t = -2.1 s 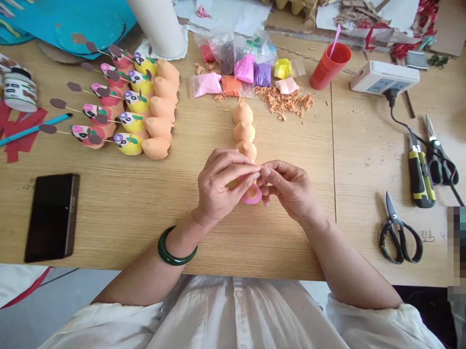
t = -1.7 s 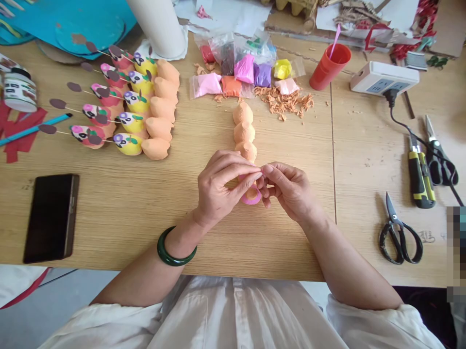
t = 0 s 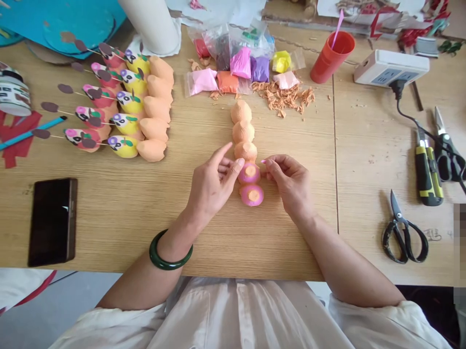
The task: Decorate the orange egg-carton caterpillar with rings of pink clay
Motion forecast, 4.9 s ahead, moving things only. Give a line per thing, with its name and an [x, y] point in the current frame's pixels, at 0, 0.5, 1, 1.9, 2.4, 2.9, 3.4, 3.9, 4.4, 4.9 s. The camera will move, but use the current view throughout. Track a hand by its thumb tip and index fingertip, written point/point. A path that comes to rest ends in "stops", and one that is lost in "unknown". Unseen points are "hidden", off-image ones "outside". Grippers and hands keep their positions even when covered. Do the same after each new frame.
orange egg-carton caterpillar: [246, 152] [246, 153] [232, 154] [227, 155] [224, 155] [224, 155] [224, 156] [222, 155] [218, 152] [217, 153]
small piece of pink clay: [264, 162] [267, 161] [262, 169] [257, 172] hidden hidden hidden hidden hidden hidden
left hand: [245, 159]/[232, 144] [264, 181]/[255, 162] [252, 167]/[257, 153] [256, 170]/[254, 153] [254, 172]/[253, 149] [247, 168]/[253, 150] [253, 169]/[251, 153] [248, 162]/[250, 153] [247, 167]/[245, 150] [249, 167]/[245, 149]
right hand: [262, 156]/[265, 166] [267, 156]/[268, 166] [263, 166]/[260, 172] [260, 173]/[254, 178] [263, 174]/[254, 174] [265, 177]/[249, 178] [266, 178]/[250, 180] [266, 180]/[247, 174] [268, 179]/[248, 167] [256, 171]/[255, 173]

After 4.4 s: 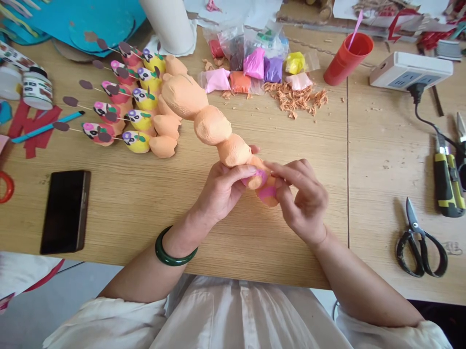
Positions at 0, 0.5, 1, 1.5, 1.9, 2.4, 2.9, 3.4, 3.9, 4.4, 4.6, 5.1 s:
orange egg-carton caterpillar: [234, 149] [234, 151] [241, 151] [247, 146] [251, 142] [254, 137] [254, 138] [259, 147] [257, 145] [257, 142] [256, 146] [252, 150]
left hand: [259, 167]/[257, 150] [261, 167]/[257, 149] [263, 176]/[252, 139] [263, 174]/[255, 158] [266, 172]/[262, 150] [272, 179]/[256, 119] [270, 178]/[256, 119] [266, 173]/[260, 146] [265, 173]/[262, 164] [262, 167]/[262, 161] [261, 173]/[265, 158] [263, 175]/[260, 165]
right hand: [279, 180]/[260, 166] [268, 171]/[266, 174] [262, 179]/[267, 183] [264, 174]/[270, 180] [267, 169]/[272, 177] [267, 171]/[272, 177] [264, 174]/[269, 178] [264, 172]/[265, 177] [266, 171]/[268, 180] [267, 169]/[271, 180] [269, 170]/[270, 181] [268, 173]/[270, 181]

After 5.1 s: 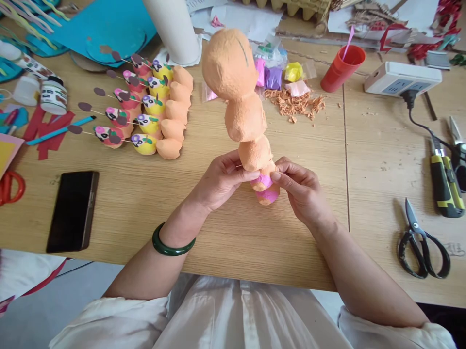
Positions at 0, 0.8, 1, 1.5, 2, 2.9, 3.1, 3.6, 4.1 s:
left hand: [264, 173]/[262, 165] [266, 177]/[270, 151] [267, 181]/[270, 149] [269, 183]/[270, 162] [263, 179]/[270, 161] [269, 180]/[269, 158] [267, 178]/[270, 163] [272, 182]/[268, 154] [269, 182]/[269, 150]
right hand: [269, 171]/[271, 180] [266, 174]/[271, 184] [264, 176]/[273, 187] [264, 175]/[272, 192] [268, 169]/[274, 188] [263, 173]/[274, 191] [267, 170]/[276, 190] stops

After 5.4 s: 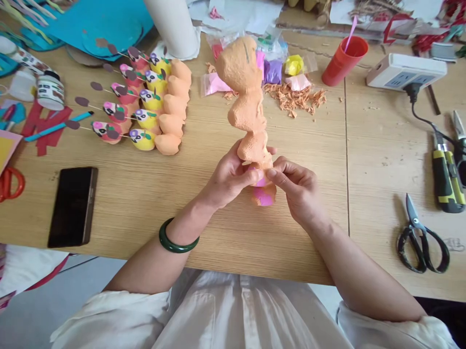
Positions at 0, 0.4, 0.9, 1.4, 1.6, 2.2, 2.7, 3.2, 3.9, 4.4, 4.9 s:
orange egg-carton caterpillar: [253, 145] [256, 143] [254, 146] [254, 147] [257, 144] [252, 148] [251, 148] [248, 150] [249, 150] [262, 139] [268, 134]
left hand: [267, 170]/[266, 142] [263, 166]/[268, 149] [268, 171]/[268, 146] [267, 169]/[267, 145] [263, 164]/[272, 148] [264, 169]/[271, 147] [266, 172]/[273, 148] [267, 176]/[271, 143] [269, 176]/[271, 156] [274, 186]/[272, 141] [276, 176]/[251, 117]
right hand: [265, 166]/[274, 184] [267, 163]/[274, 182] [264, 166]/[271, 182] [267, 164]/[272, 180] [272, 161]/[276, 179] [269, 165]/[274, 181] [269, 165]/[274, 182] [263, 169]/[270, 186] [262, 167]/[269, 186] [277, 155]/[275, 168] [279, 155]/[277, 169]

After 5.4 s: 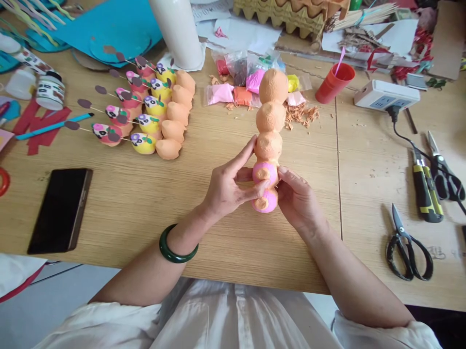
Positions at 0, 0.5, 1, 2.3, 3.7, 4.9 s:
orange egg-carton caterpillar: [268, 145] [268, 145] [270, 145] [269, 145] [262, 147] [258, 156]
left hand: [267, 184]/[254, 136] [274, 186]/[258, 132] [272, 184]/[259, 134] [272, 184]/[262, 135] [264, 170]/[264, 148] [256, 160]/[259, 163]

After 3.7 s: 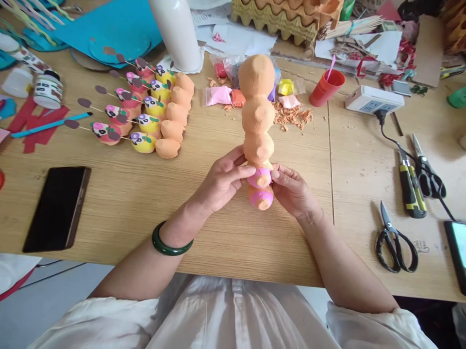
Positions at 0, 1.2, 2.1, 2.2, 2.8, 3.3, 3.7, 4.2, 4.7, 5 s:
left hand: [260, 168]/[261, 148] [254, 158]/[256, 162] [263, 166]/[261, 152] [263, 167]/[261, 153] [262, 161]/[263, 155] [266, 167]/[263, 154] [267, 170]/[264, 151] [267, 170]/[265, 151] [262, 166]/[257, 144] [260, 164]/[257, 147]
right hand: [271, 168]/[268, 178] [267, 165]/[264, 176] [270, 165]/[269, 178] [269, 166]/[269, 180] [273, 165]/[269, 177] [272, 164]/[270, 176] [269, 164]/[270, 177] [271, 162]/[274, 184] [264, 169]/[265, 187] [259, 170]/[262, 189]

